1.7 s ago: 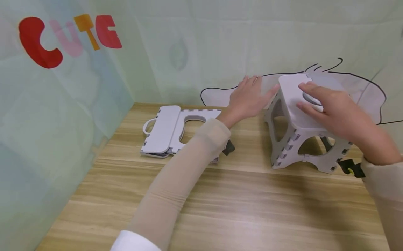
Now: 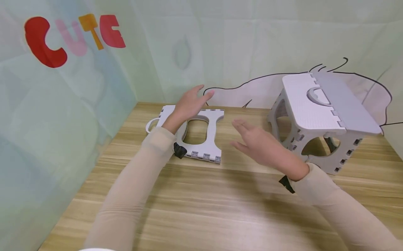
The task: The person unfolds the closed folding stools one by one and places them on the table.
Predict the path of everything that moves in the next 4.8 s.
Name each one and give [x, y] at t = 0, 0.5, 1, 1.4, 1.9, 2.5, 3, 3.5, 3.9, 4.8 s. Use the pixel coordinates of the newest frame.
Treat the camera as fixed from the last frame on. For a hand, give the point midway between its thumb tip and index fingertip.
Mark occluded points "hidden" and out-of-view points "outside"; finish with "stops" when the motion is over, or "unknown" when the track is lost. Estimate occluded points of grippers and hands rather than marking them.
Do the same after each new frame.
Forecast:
small grey-white folding stool: [185, 133] [185, 133] [185, 133] [185, 133] [185, 133] [185, 132] [184, 132] [184, 129] [184, 125] [189, 118]
left hand: [201, 88] [182, 92] [161, 101] [150, 110] [149, 121] [149, 123] [148, 121] [144, 114] [143, 104] [149, 90]
right hand: [225, 132] [210, 142] [198, 149] [196, 150] [196, 150] [199, 150] [200, 151] [201, 151] [204, 149] [208, 147]

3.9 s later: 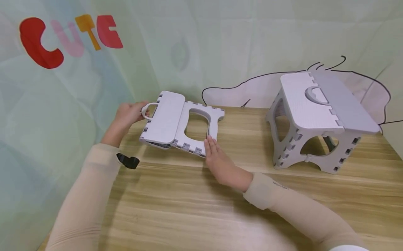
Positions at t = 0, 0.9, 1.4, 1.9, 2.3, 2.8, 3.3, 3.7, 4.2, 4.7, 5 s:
small grey-white folding stool: [182, 125] [186, 118] [189, 115] [195, 113] [200, 111] [209, 109] [217, 109] [222, 109] [228, 109] stops
left hand: [141, 105] [146, 91] [152, 87] [161, 81] [170, 74] [187, 66] [203, 61] [215, 60] [225, 59] stops
right hand: [202, 150] [207, 147] [209, 147] [213, 148] [215, 146] [218, 146] [219, 145] [219, 144] [222, 145] [221, 143] [220, 140]

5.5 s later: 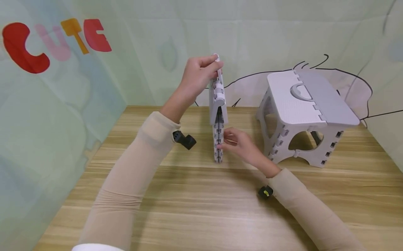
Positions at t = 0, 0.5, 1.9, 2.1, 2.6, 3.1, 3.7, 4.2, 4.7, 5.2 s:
small grey-white folding stool: [218, 109] [218, 109] [217, 108] [217, 108] [217, 108] [217, 108] [214, 108] [212, 109] [208, 110] [206, 110]
left hand: [213, 60] [204, 63] [205, 136] [209, 136] [210, 137] [208, 136] [203, 136] [197, 136] [191, 136] [187, 136]

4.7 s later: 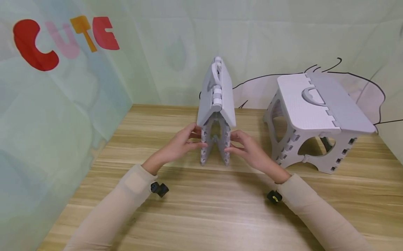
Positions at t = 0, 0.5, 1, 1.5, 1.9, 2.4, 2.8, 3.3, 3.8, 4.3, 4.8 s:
small grey-white folding stool: [216, 112] [214, 112] [212, 112] [210, 112] [209, 113] [207, 113] stops
left hand: [198, 138] [194, 137] [190, 137] [187, 136] [184, 135] [182, 134] [181, 134] [179, 134] [179, 136] [175, 130] [168, 111]
right hand: [218, 143] [218, 143] [218, 143] [218, 143] [218, 143] [218, 143] [218, 143] [219, 143] [217, 143] [220, 137] [232, 116]

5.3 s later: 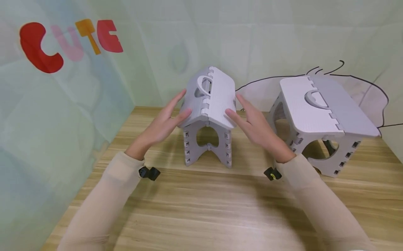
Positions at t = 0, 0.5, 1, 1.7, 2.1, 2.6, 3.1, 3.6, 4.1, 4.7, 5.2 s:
left hand: [181, 99] [189, 91] [192, 91] [192, 91] [191, 92] [192, 92] [191, 93] [192, 93] [192, 95] stops
right hand: [224, 101] [215, 91] [210, 88] [209, 90] unknown

